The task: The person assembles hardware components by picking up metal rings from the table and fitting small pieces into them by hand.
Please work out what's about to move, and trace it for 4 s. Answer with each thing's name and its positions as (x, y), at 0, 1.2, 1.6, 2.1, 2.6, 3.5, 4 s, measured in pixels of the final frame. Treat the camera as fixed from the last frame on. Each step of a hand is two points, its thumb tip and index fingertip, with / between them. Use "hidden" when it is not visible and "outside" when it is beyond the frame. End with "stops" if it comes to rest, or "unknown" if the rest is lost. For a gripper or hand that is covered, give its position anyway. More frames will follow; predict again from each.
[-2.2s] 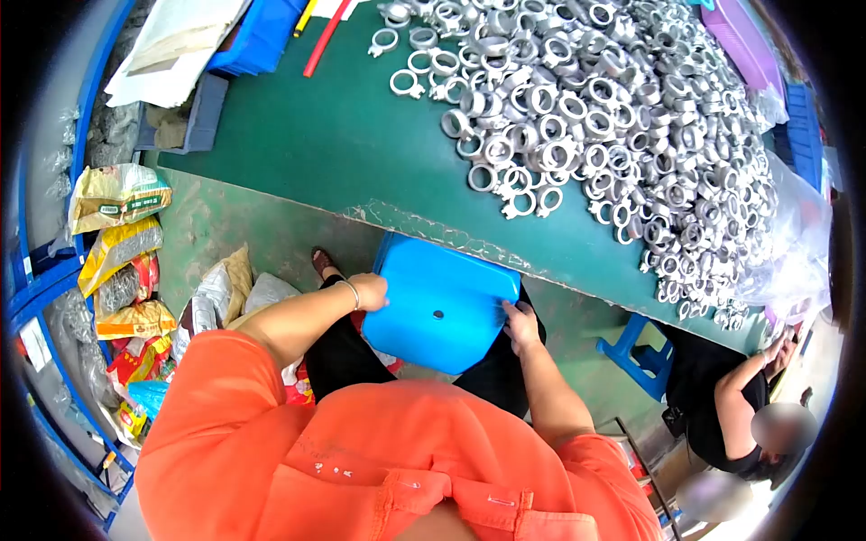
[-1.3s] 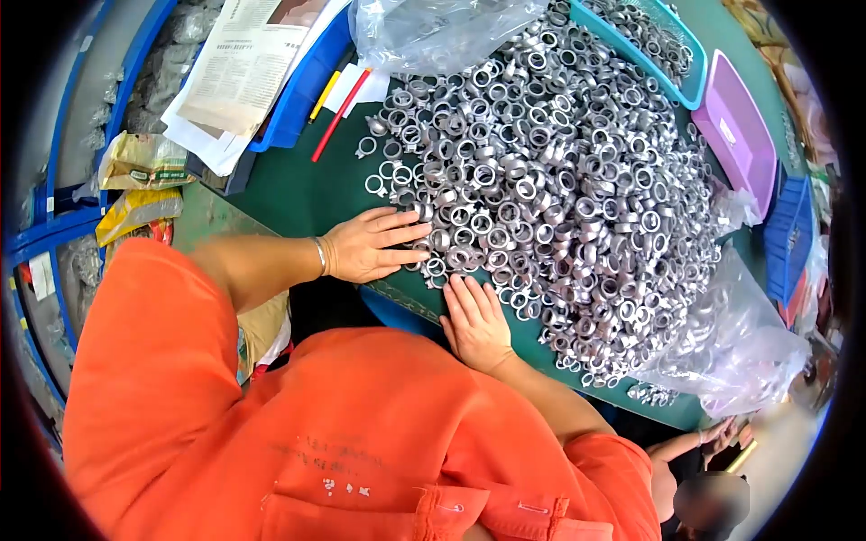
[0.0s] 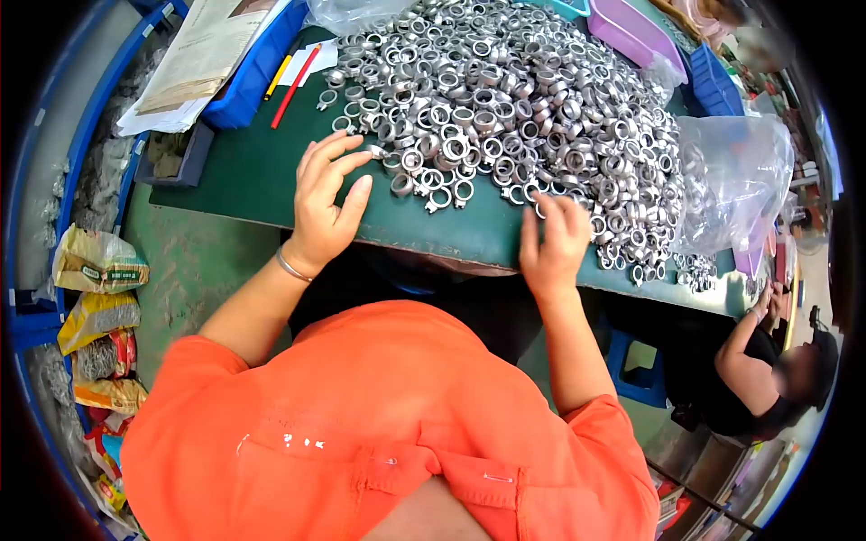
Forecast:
clear plastic bag: (453, 265) hidden hidden hidden hidden (463, 268) (445, 283)
silver metal ring: (540, 207) (444, 267) (454, 274) (466, 258) (483, 246) hidden hidden
left hand: (370, 181)/(371, 159) (435, 283)/(432, 277) (436, 285)/(438, 281) (442, 268)/(440, 258) (476, 243)/(487, 237) (437, 260)/(446, 255) (410, 271)/(417, 265)
right hand: (528, 212)/(536, 196) (459, 271)/(459, 265) (471, 264)/(454, 254) (477, 271)/(481, 244) (492, 259)/(510, 239) (542, 220)/(547, 206) (530, 235)/(535, 221)

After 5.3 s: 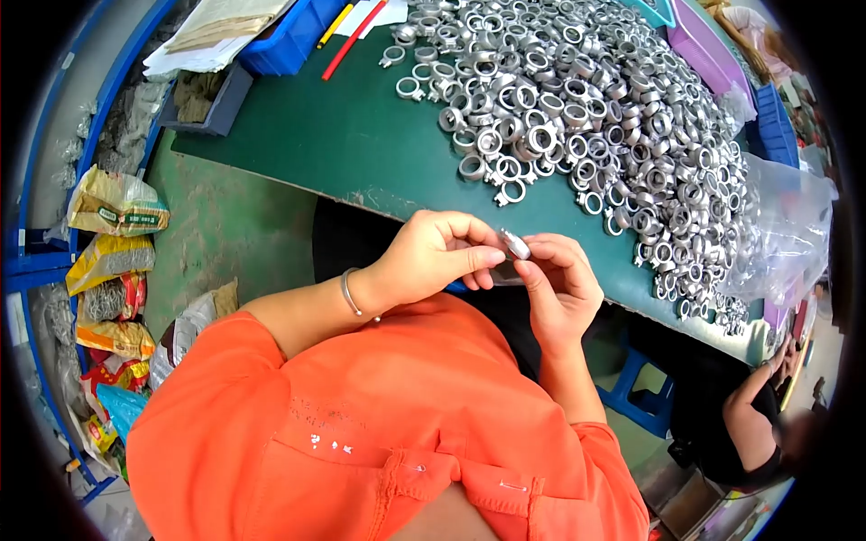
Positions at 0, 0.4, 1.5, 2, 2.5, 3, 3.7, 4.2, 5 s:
clear plastic bag: (506, 275) hidden hidden hidden (485, 266) (489, 262) (496, 267) hidden hidden
silver metal ring: (516, 245) (509, 251) (506, 268) (491, 279) hidden hidden hidden hidden hidden
silver metal ring: (511, 191) (511, 191) (511, 191) (511, 191) (536, 229) (546, 251) (551, 252) (499, 243) (508, 254)
left hand: (494, 251)/(500, 249) (493, 263)/(498, 256) (482, 278)/(491, 270) (466, 287)/(473, 281) (445, 261)/(456, 263) (463, 265)/(469, 261) (473, 269)/(481, 252) (490, 263)/(493, 253) (496, 269)/(498, 259)
right hand: (518, 262)/(530, 246) (510, 264)/(521, 253) (515, 269)/(515, 246) (526, 260)/(520, 250) (530, 243)/(542, 237) (540, 262)/(561, 237) (548, 263)/(561, 251) (500, 260)/(509, 247) (520, 247)/(502, 235)

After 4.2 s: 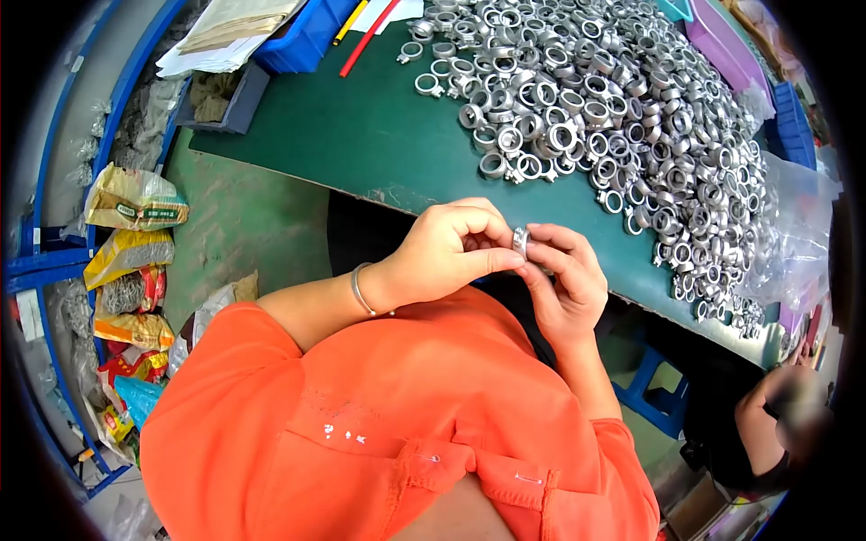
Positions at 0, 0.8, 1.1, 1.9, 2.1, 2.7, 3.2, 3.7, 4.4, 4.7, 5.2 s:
silver metal ring: (520, 242) (530, 251) (526, 252) (488, 204) (494, 205) (489, 235) (482, 227) hidden hidden hidden hidden
silver metal ring: hidden hidden hidden (564, 158) (541, 207) (539, 232) (535, 231) (482, 225) (481, 221) (482, 236) (483, 246)
silver metal ring: hidden hidden hidden hidden hidden hidden hidden (539, 182) (537, 236) (530, 236) (530, 245)
left hand: (510, 262)/(513, 252) (516, 268)/(518, 259) (511, 268)/(513, 259) (516, 211)/(515, 209) (523, 215)/(524, 212) (520, 247)/(525, 240) (512, 233)/(520, 224) (514, 231)/(508, 227) (516, 235)/(516, 222) (518, 250)/(518, 239) (521, 262)/(521, 256)
right hand: (520, 259)/(529, 246) (540, 247)/(523, 234) (533, 245)/(516, 235) (557, 172)/(569, 163) (530, 225)/(541, 211) (567, 221)/(547, 208) (537, 245)/(550, 225) (542, 199)/(543, 185) (523, 256)/(538, 241) (542, 241)/(549, 231) (552, 238)/(536, 219)

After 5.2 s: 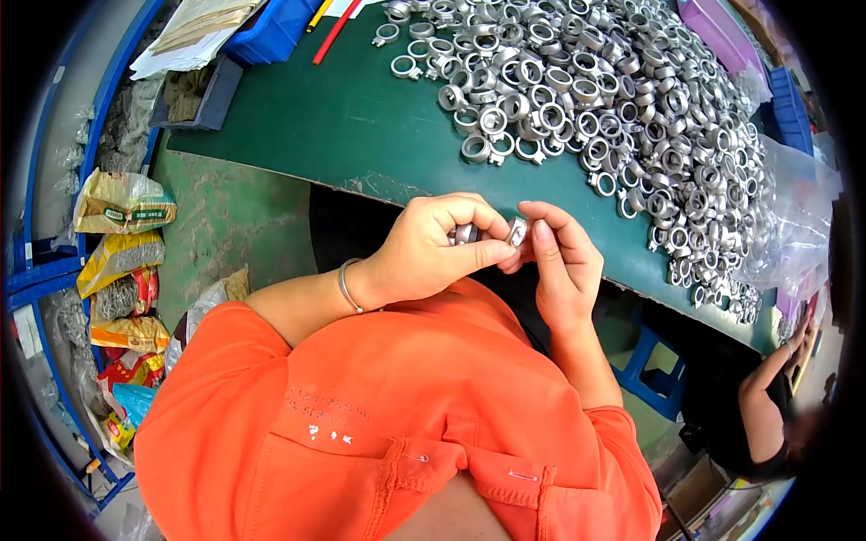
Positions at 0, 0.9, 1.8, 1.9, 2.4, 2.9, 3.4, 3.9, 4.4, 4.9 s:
silver metal ring: (517, 233) (514, 230) (451, 184) (447, 182) (445, 197) (453, 215) (451, 220) hidden hidden hidden
silver metal ring: hidden hidden (477, 151) (487, 161) (502, 199) (502, 208) (513, 216) (482, 262) hidden hidden
silver metal ring: hidden hidden hidden hidden hidden hidden hidden (531, 148) (536, 217) (520, 236)
left hand: (507, 252)/(507, 245) (501, 247)/(501, 239) (452, 179)/(461, 163) (455, 180)/(463, 163) (479, 200)/(482, 179) (493, 228)/(495, 219) (491, 227)/(493, 213) (487, 244)/(494, 258) (497, 248)/(501, 252) (504, 251)/(506, 240)
right hand: (541, 224)/(523, 204) (534, 220)/(510, 209) (481, 170)/(482, 156) (488, 177)/(492, 164) (510, 216)/(512, 203) (506, 224)/(518, 199) (519, 226)/(523, 197) (534, 178)/(531, 151) (531, 232)/(540, 223) (514, 250)/(533, 229)

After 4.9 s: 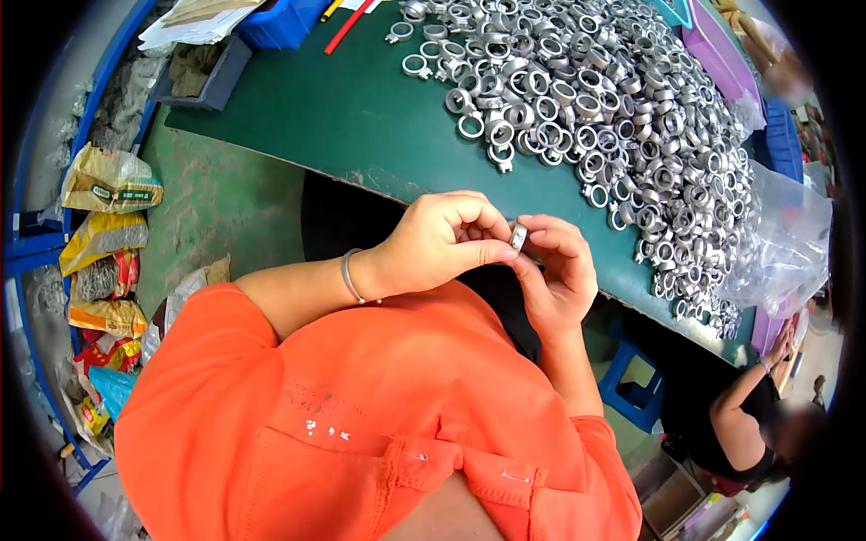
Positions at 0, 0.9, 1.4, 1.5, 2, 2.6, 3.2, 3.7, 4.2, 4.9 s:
silver metal ring: (517, 238) (470, 207) (471, 210) (470, 211) (479, 222) hidden hidden hidden hidden hidden
silver metal ring: hidden (548, 151) (517, 215) (515, 218) (523, 218) (484, 216) (478, 226) (472, 213) hidden hidden
silver metal ring: hidden hidden hidden hidden hidden (545, 216) (520, 224) (526, 229) (476, 266) hidden
silver metal ring: hidden hidden hidden hidden hidden hidden hidden hidden (615, 220) (552, 233)
left hand: (501, 252)/(504, 241) (497, 212)/(499, 214) (505, 214)/(508, 219) (505, 216)/(506, 220) (501, 228)/(510, 222) (508, 222)/(513, 221) (510, 233)/(512, 232) (500, 227)/(503, 212) (496, 287)/(501, 287) (481, 294)/(491, 288)
right hand: (510, 252)/(531, 233) (554, 165)/(554, 153) (501, 229)/(518, 222) (500, 230)/(518, 224) (520, 230)/(533, 233) (543, 231)/(553, 228) (511, 243)/(522, 236) (519, 254)/(558, 227) (611, 232)/(617, 229) (559, 246)/(561, 233)

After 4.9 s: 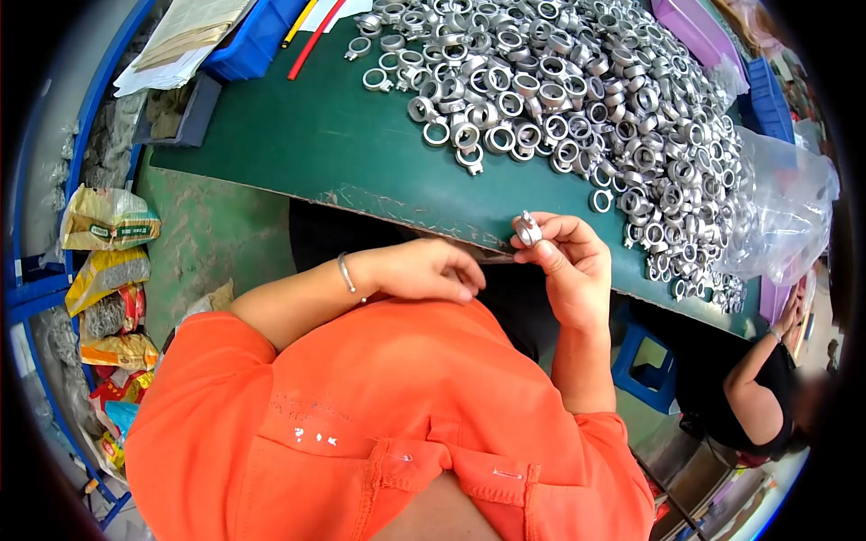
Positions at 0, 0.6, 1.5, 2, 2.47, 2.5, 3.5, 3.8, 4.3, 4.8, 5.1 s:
silver metal ring: (528, 230) (506, 224) hidden hidden hidden hidden hidden hidden hidden hidden hidden
silver metal ring: hidden hidden (554, 164) (522, 180) (515, 177) (512, 173) (478, 193) (483, 222) (427, 279) hidden hidden
silver metal ring: hidden hidden hidden hidden hidden hidden (529, 190) (535, 215) (454, 281) hidden hidden
silver metal ring: hidden hidden hidden hidden hidden hidden hidden hidden hidden (550, 212) (533, 231)
left hand: (467, 298)/(478, 290) (494, 213)/(505, 205) (543, 170)/(547, 178) (508, 194)/(506, 192) (496, 193)/(503, 184) (496, 192)/(504, 181) (519, 206)/(518, 200) (518, 233)/(520, 226) (455, 246)/(474, 262) (463, 222)/(474, 226) (493, 268)/(496, 265)
right hand: (536, 242)/(538, 229) (505, 246)/(523, 239) (554, 185)/(564, 157) (550, 171)/(523, 155) (530, 168)/(515, 152) (525, 170)/(516, 150) (529, 209)/(536, 196) (565, 200)/(540, 185) (557, 223)/(551, 203) (551, 224)/(554, 214) (532, 254)/(545, 234)

